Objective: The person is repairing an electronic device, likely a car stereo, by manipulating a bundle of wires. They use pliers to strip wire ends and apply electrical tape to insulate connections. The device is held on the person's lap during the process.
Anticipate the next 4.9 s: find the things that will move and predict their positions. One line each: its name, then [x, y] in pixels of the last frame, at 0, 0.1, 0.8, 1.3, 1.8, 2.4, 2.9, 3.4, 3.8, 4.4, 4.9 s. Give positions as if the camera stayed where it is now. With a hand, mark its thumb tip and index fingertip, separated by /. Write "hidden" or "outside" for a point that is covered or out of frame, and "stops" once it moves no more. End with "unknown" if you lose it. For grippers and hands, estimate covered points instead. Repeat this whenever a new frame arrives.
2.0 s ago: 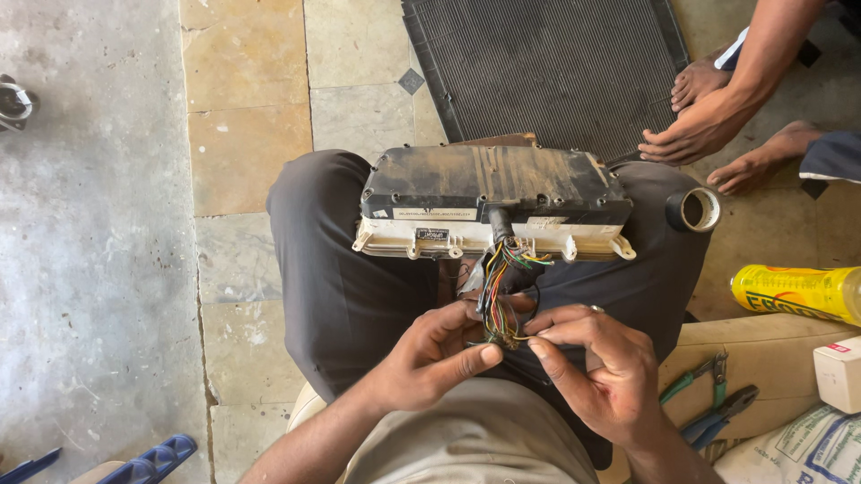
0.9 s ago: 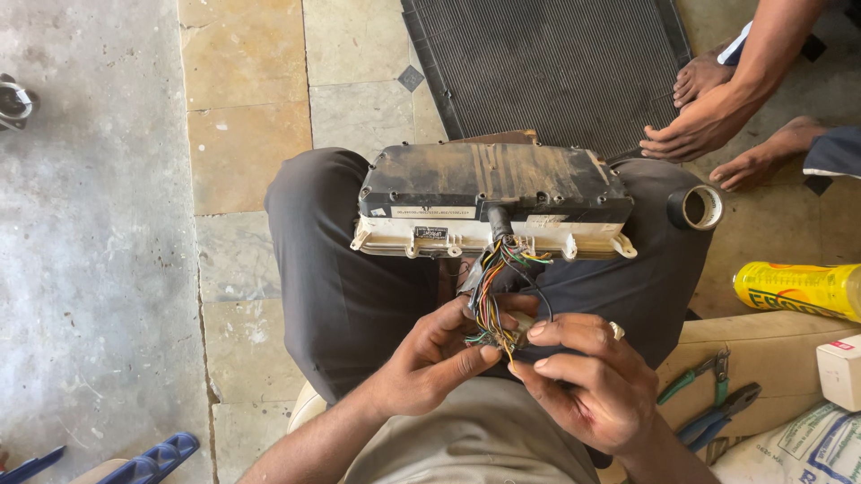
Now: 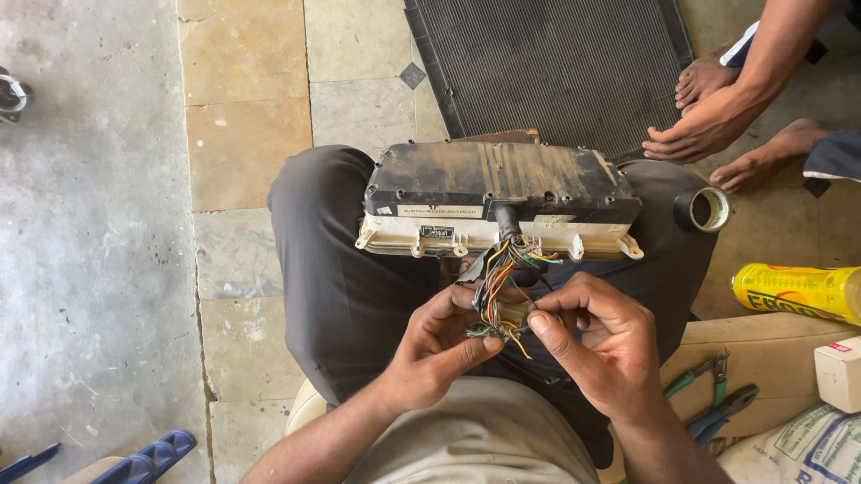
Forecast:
green-handled wire stripper: [706, 374] [706, 374] [706, 374] [706, 374] [706, 374] [715, 362] [778, 379] [806, 350] [605, 386] [570, 374] [561, 372]
left hand: [493, 345]/[492, 310] [494, 343]/[495, 308] [512, 346]/[514, 313] [513, 348]/[513, 318] [513, 353]/[519, 325] [526, 346]/[520, 337] [524, 353]/[517, 342] [526, 355]/[523, 336] [535, 362]/[538, 326] [528, 343]/[525, 326] [524, 341]/[524, 332]
right hand: [536, 320]/[537, 314] [538, 322]/[537, 315] [539, 338]/[547, 324] [541, 337]/[555, 323] [785, 326]/[792, 335] [675, 359]/[734, 362] [793, 373]/[786, 360] [816, 360]/[736, 279] [566, 385]/[589, 333] [540, 382]/[555, 323] [551, 411]/[532, 341]

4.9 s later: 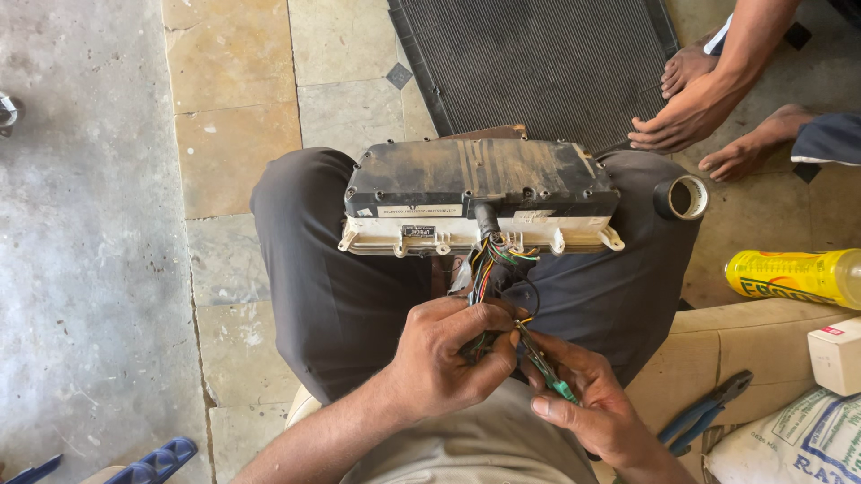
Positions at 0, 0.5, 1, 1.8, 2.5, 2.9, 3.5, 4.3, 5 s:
dusty black and white instrument cluster with wire bundle: [482, 202] [481, 203] [479, 202] [475, 200] [477, 202] [478, 203] [478, 202] [481, 204] [492, 163]
green-handled wire stripper: [545, 367] [542, 366] [533, 368] [585, 369] [532, 367] [540, 366] [524, 366] [593, 348] [546, 272]
left hand: [508, 337]/[507, 328] [507, 337]/[508, 325] [498, 331]/[496, 322] [502, 325]/[491, 321] [512, 334]/[502, 320] [507, 338]/[499, 328] [504, 326]/[489, 323] [506, 339]/[491, 320] [501, 244]/[491, 211]
right hand: [541, 407]/[521, 337] [540, 408]/[522, 338] [520, 399]/[523, 330] [543, 391]/[584, 313] [515, 371]/[529, 316] [526, 373]/[531, 314] [503, 390]/[521, 318] [566, 368]/[585, 311] [516, 258]/[531, 241]

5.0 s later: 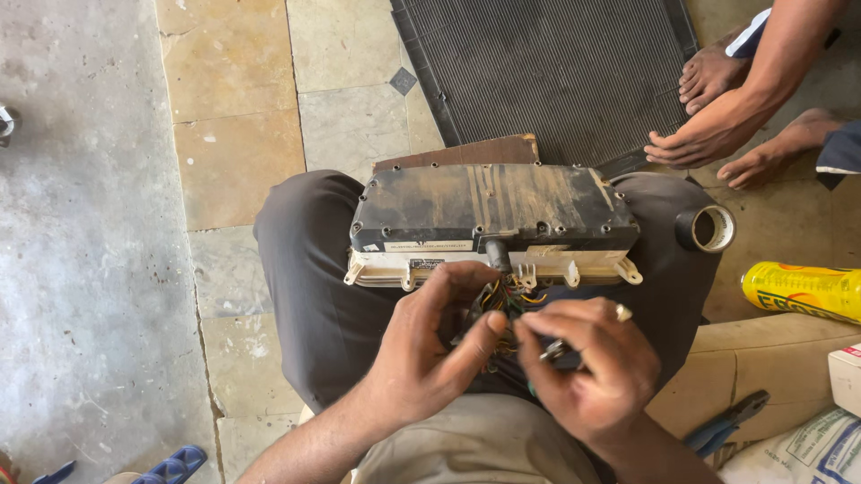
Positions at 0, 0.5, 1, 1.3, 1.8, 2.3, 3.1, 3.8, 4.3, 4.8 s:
dusty black and white instrument cluster with wire bundle: [494, 227] [487, 229] [485, 227] stops
green-handled wire stripper: [549, 358] [526, 366] [542, 330] [540, 324] [551, 315] [547, 298] [542, 306] [535, 318] [590, 295] [540, 327]
left hand: [502, 318]/[493, 276] [503, 309]/[474, 295] [481, 311]/[474, 270] [480, 316]/[467, 266] [476, 322]/[464, 269] [468, 328]/[499, 306] [474, 325]/[493, 310] [456, 333]/[491, 308] [459, 326]/[486, 310] [457, 330]/[483, 307]
right hand: [519, 323]/[534, 311] [496, 345]/[509, 333] [506, 313]/[516, 279] [507, 320]/[514, 283] [519, 293]/[525, 280] [511, 280]/[520, 269] [507, 291]/[513, 276] [496, 300]/[500, 261] [572, 249]/[566, 243] [496, 297]/[504, 284]

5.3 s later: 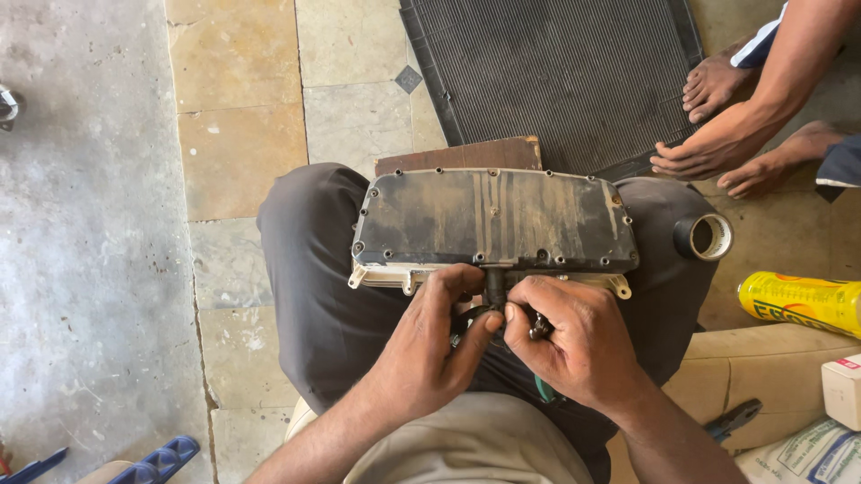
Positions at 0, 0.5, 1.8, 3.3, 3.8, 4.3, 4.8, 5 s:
dusty black and white instrument cluster with wire bundle: [494, 233] [494, 233] [501, 239] [514, 250] [505, 245] stops
green-handled wire stripper: [541, 336] [547, 340] [762, 417] [579, 359] [550, 354] [545, 350] stops
left hand: [496, 321]/[475, 275] [491, 319]/[481, 269] [494, 316]/[489, 270] [546, 323]/[574, 288] [498, 314]/[552, 270] [502, 310]/[550, 273] stops
right hand: [508, 307]/[517, 305] [514, 317]/[528, 321] [720, 384]/[714, 367] [562, 377]/[583, 315] [536, 364]/[556, 303] [530, 362]/[546, 304] [539, 387]/[543, 309] [537, 387]/[541, 309]

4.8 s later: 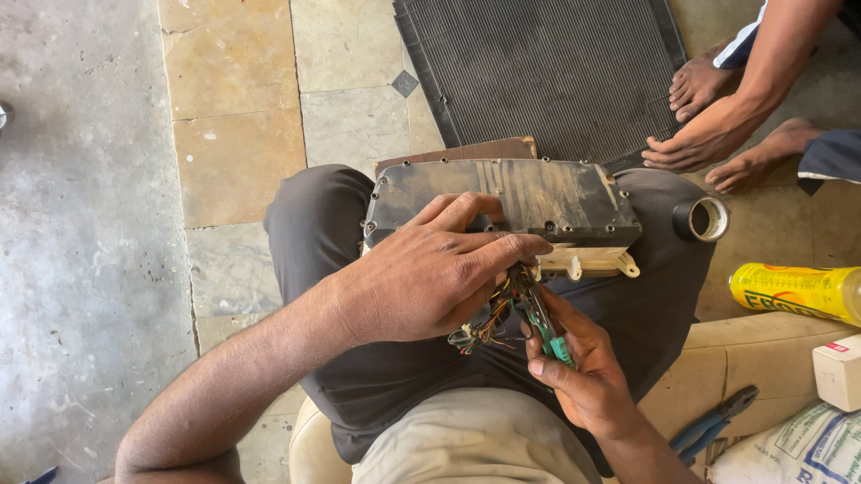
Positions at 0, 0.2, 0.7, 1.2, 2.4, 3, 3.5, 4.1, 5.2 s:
green-handled wire stripper: [542, 324] [542, 324] [540, 321] [543, 322] [773, 353] [545, 325] [544, 321] [548, 320] [747, 344]
left hand: [503, 280]/[543, 239] [503, 281]/[543, 243] [510, 315]/[546, 240] [538, 316]/[555, 241] [540, 358]/[531, 238] [519, 287]/[526, 264] [522, 290]/[529, 259] [543, 316]/[524, 262] [548, 326]/[520, 260]
right hand: [536, 365]/[536, 292] [535, 365]/[535, 292] [532, 363]/[533, 288] [534, 365]/[537, 289] [705, 357]/[783, 325] [532, 335]/[549, 277] [530, 332]/[546, 271] [531, 347]/[536, 282] [698, 344]/[767, 316]

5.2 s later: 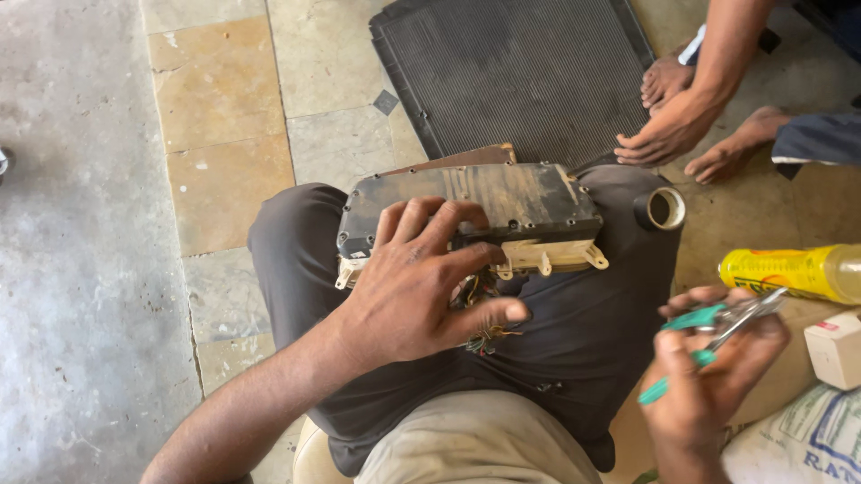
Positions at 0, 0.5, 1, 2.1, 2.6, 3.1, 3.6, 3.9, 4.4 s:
green-handled wire stripper: [718, 331] [717, 293] [709, 245] [539, 376] [550, 367] [541, 367] [627, 329] [543, 357] [506, 348]
short piece of black wire: hidden hidden hidden [479, 368] [469, 367] [476, 377] [419, 337] [373, 299] [415, 303]
left hand: [519, 321]/[492, 262] [447, 312]/[430, 304] [480, 299]/[477, 292] [471, 375]/[474, 356] [473, 399]/[463, 360] [452, 388]/[461, 340] [422, 353]/[462, 334] [436, 367]/[462, 334] [467, 370]/[468, 351]
right hand: [673, 334]/[735, 302] [694, 284]/[730, 258] [692, 233]/[728, 205] [488, 384]/[520, 369] [499, 382]/[536, 366] [499, 395]/[530, 375] [644, 359]/[604, 312] [521, 379]/[530, 311] [511, 361]/[504, 325]

